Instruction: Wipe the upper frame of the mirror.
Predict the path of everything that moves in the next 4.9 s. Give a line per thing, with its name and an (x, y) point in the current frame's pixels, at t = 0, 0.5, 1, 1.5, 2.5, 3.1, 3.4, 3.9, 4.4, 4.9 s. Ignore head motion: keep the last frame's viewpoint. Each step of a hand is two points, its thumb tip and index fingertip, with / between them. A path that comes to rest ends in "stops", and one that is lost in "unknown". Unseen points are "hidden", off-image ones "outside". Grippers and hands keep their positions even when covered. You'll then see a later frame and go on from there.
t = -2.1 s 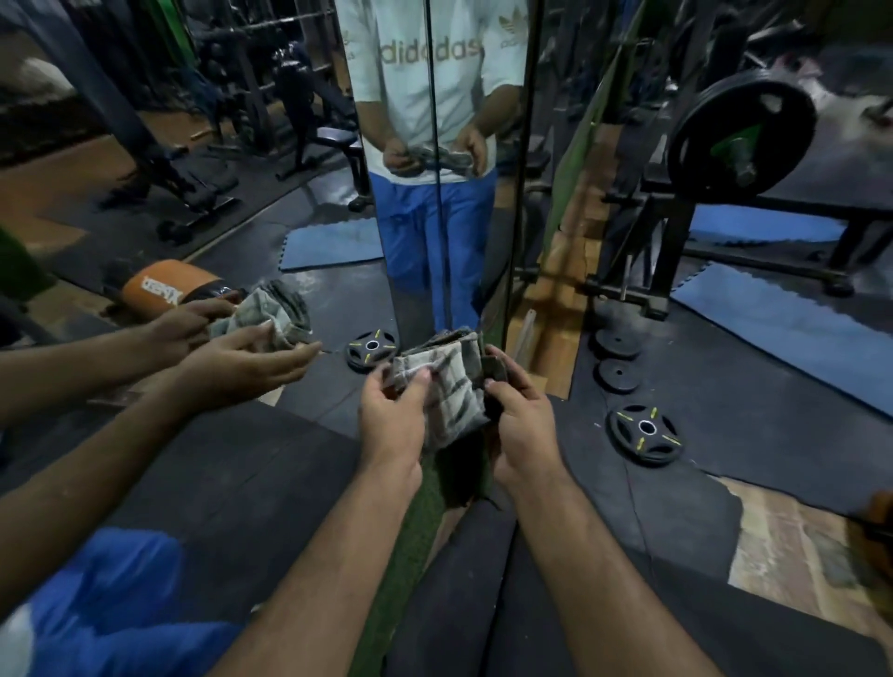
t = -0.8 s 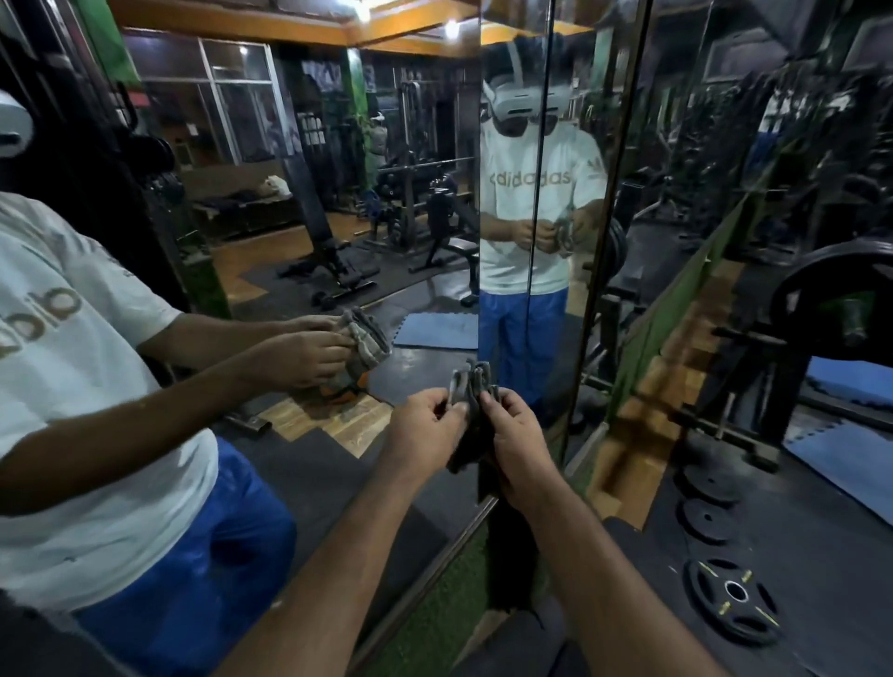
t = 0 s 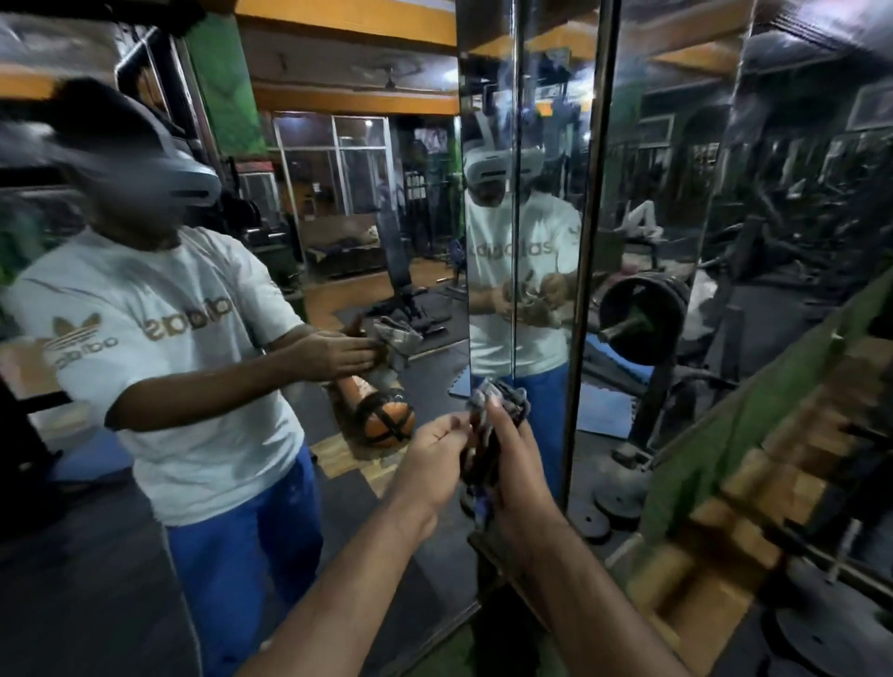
gray checkered rag: (491, 419) (509, 234) (502, 33) outside outside outside outside outside outside outside
left hand: (468, 431)/(497, 427) (456, 219)/(474, 207) (430, 18)/(438, 5) outside outside outside outside outside outside outside
right hand: (481, 399)/(478, 400) (500, 253)/(499, 235) (491, 38)/(500, 19) outside outside outside outside outside outside outside

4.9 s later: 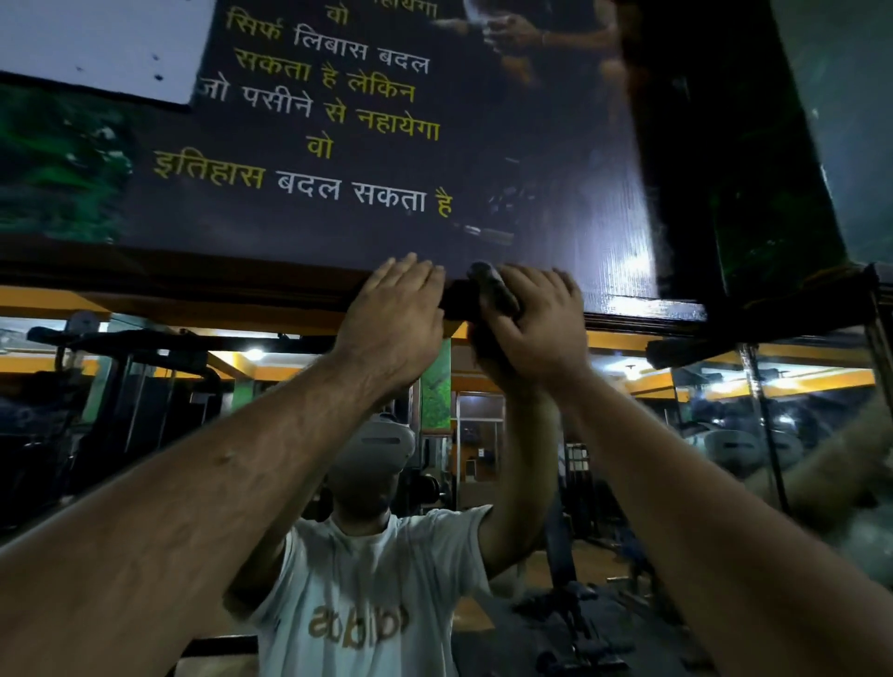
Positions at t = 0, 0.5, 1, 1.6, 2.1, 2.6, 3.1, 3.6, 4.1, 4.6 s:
gray checkered rag: (494, 289) (480, 283) (479, 279) (458, 281) (397, 275) (331, 264) (232, 269) (237, 266) (230, 257) (147, 258)
left hand: (441, 299)/(435, 254) (386, 303)/(378, 266) (388, 294)/(376, 272) (385, 293)/(377, 272) (310, 299)/(300, 249) (247, 289)/(245, 237) (187, 278)/(207, 227) (132, 292)/(141, 234) (134, 291)/(145, 238) (92, 292)/(102, 218)
right hand: (491, 299)/(493, 278) (476, 288)/(484, 280) (464, 284)/(478, 276) (450, 283)/(453, 278) (387, 280)/(409, 264) (306, 266)/(353, 226) (212, 271)/(246, 247) (219, 269)/(251, 249) (210, 255)/(245, 246) (115, 257)/(167, 239)

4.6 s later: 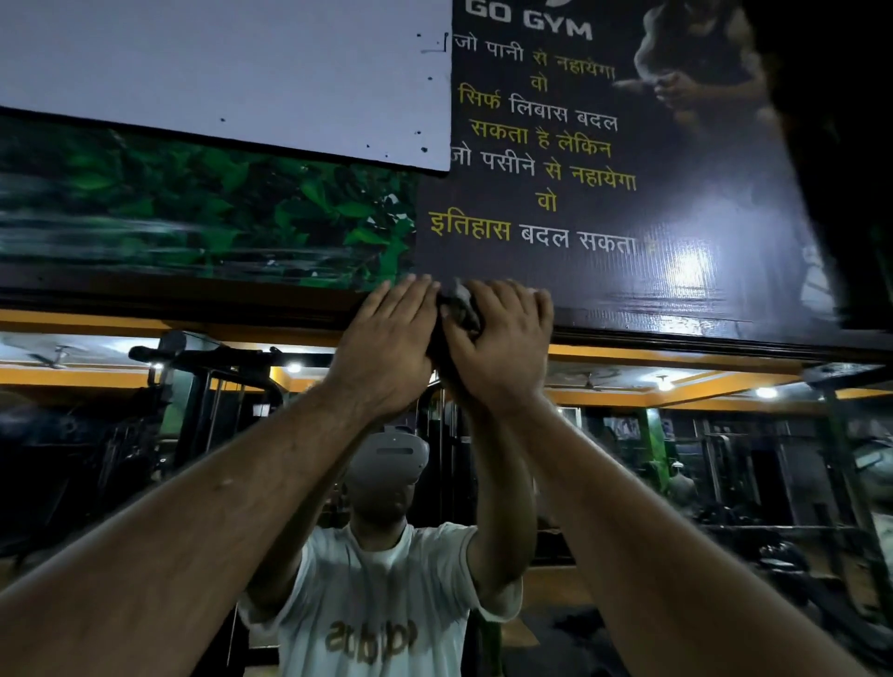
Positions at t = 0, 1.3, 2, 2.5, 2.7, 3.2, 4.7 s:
gray checkered rag: (463, 306) (318, 295) (273, 292) (271, 287) (178, 290) (130, 283) (28, 275)
left hand: (428, 335)/(430, 274) (249, 317)/(248, 265) (213, 320)/(214, 279) (171, 308)/(165, 255) (121, 313)/(145, 266) (36, 305)/(40, 249) outside
right hand: (453, 307)/(466, 288) (308, 304)/(331, 279) (262, 299)/(282, 272) (260, 296)/(287, 274) (165, 292)/(200, 273) (112, 289)/(149, 266) (5, 286)/(51, 258)

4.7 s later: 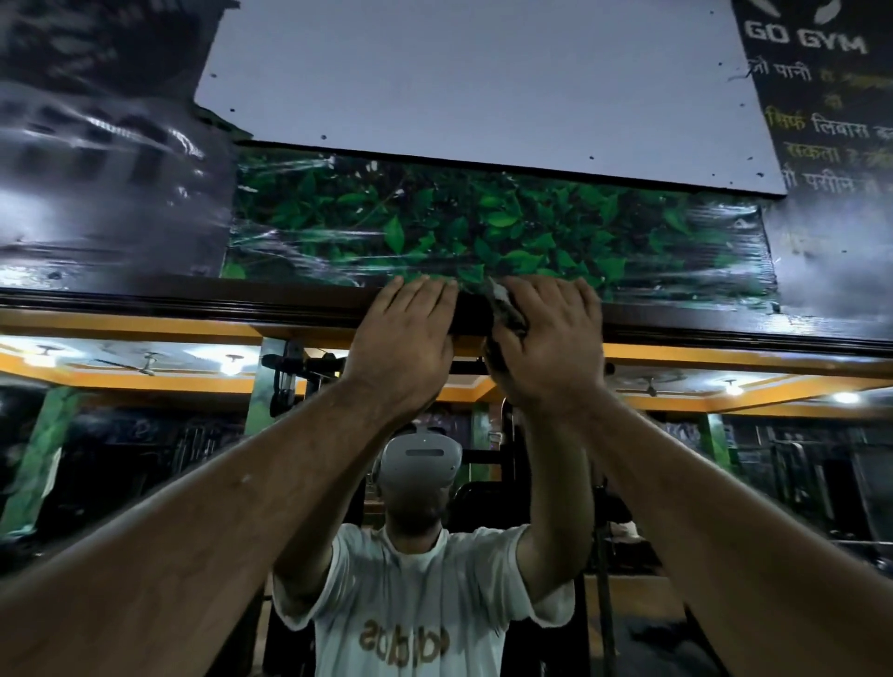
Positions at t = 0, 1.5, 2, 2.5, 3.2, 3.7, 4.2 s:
gray checkered rag: (505, 304) (342, 288) (342, 287) (309, 284) (234, 273) (114, 281) (113, 277)
left hand: (448, 327)/(443, 282) (262, 306)/(255, 286) (259, 293)/(252, 292) (254, 301)/(258, 292) (104, 300)/(113, 263) (34, 302)/(33, 255) (2, 299)/(21, 271)
right hand: (503, 315)/(509, 289) (326, 291)/(356, 286) (326, 291)/(357, 285) (289, 292)/(329, 281) (217, 275)/(246, 270) (92, 285)/(137, 268) (93, 283)/(135, 271)

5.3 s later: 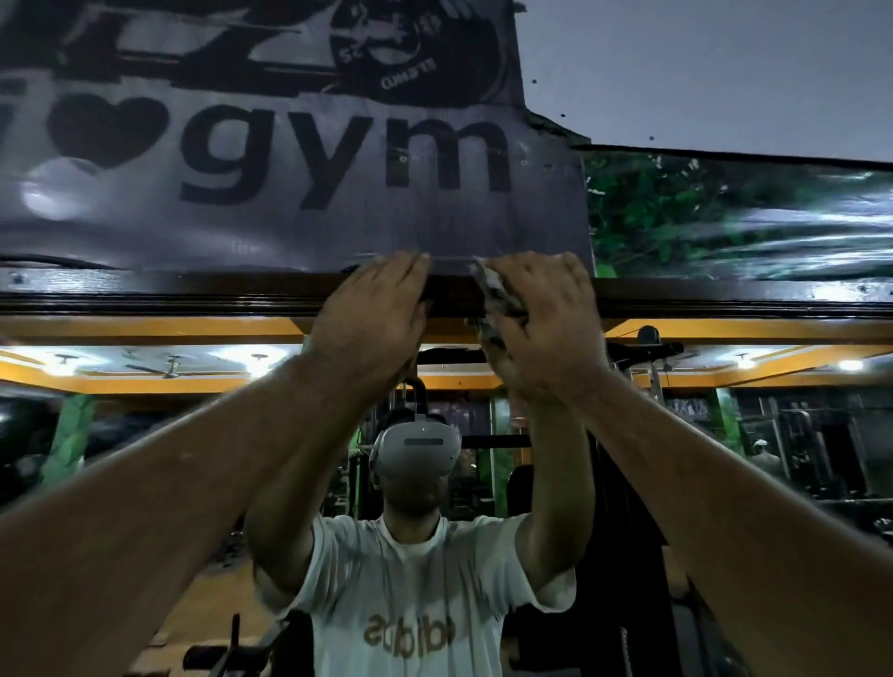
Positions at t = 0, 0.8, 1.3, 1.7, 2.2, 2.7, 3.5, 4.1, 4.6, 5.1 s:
gray checkered rag: (495, 290) (381, 285) (373, 280) (272, 282) (267, 287) (263, 280) (149, 274) outside outside outside
left hand: (428, 299)/(423, 262) (306, 306)/(307, 264) (222, 308)/(222, 265) (198, 315)/(196, 266) (192, 322)/(197, 270) (180, 308)/(197, 263) outside/(11, 267) outside outside outside
right hand: (492, 305)/(492, 269) (372, 299)/(388, 268) (360, 286)/(387, 272) (249, 294)/(288, 264) (242, 302)/(285, 266) (233, 295)/(286, 266) (118, 290)/(178, 238) outside outside outside

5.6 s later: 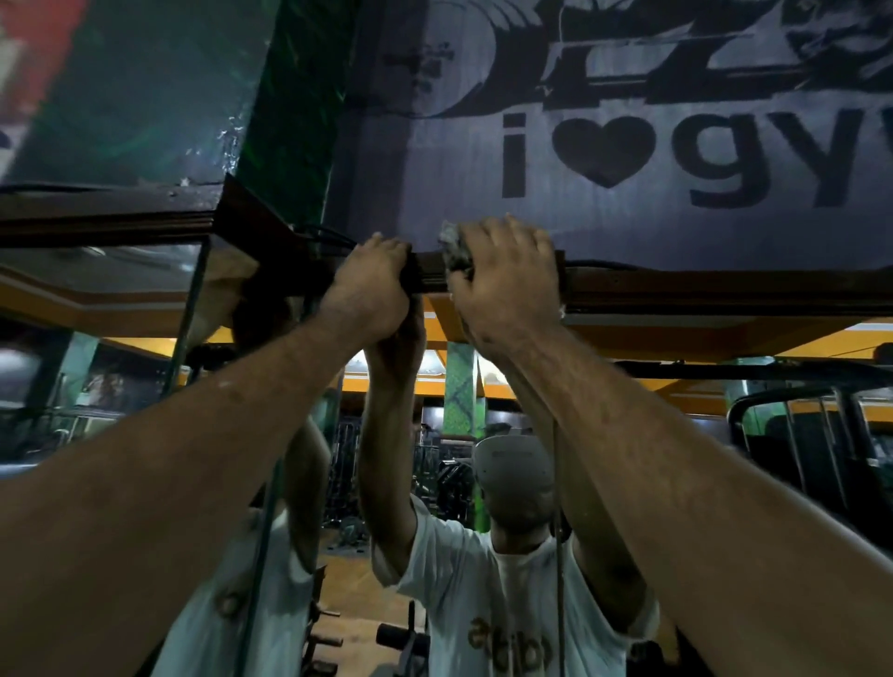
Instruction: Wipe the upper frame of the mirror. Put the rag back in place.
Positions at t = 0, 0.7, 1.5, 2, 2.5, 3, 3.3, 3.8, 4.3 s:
gray checkered rag: (456, 248) (385, 260) (332, 239) (355, 256) (410, 261) (504, 264) (540, 259) (650, 325) outside
left hand: (387, 284)/(404, 250) (352, 270)/(360, 223) (308, 265)/(300, 214) (332, 270)/(328, 221) (376, 278)/(388, 229) (451, 292)/(457, 245) (465, 291)/(474, 238) (618, 298)/(604, 305) (692, 626)/outside
right hand: (457, 266)/(468, 235) (390, 281)/(400, 238) (305, 285)/(333, 214) (352, 276)/(368, 234) (411, 281)/(418, 240) (504, 280)/(509, 223) (544, 255)/(537, 222) (673, 291)/(613, 291) outside/(680, 664)

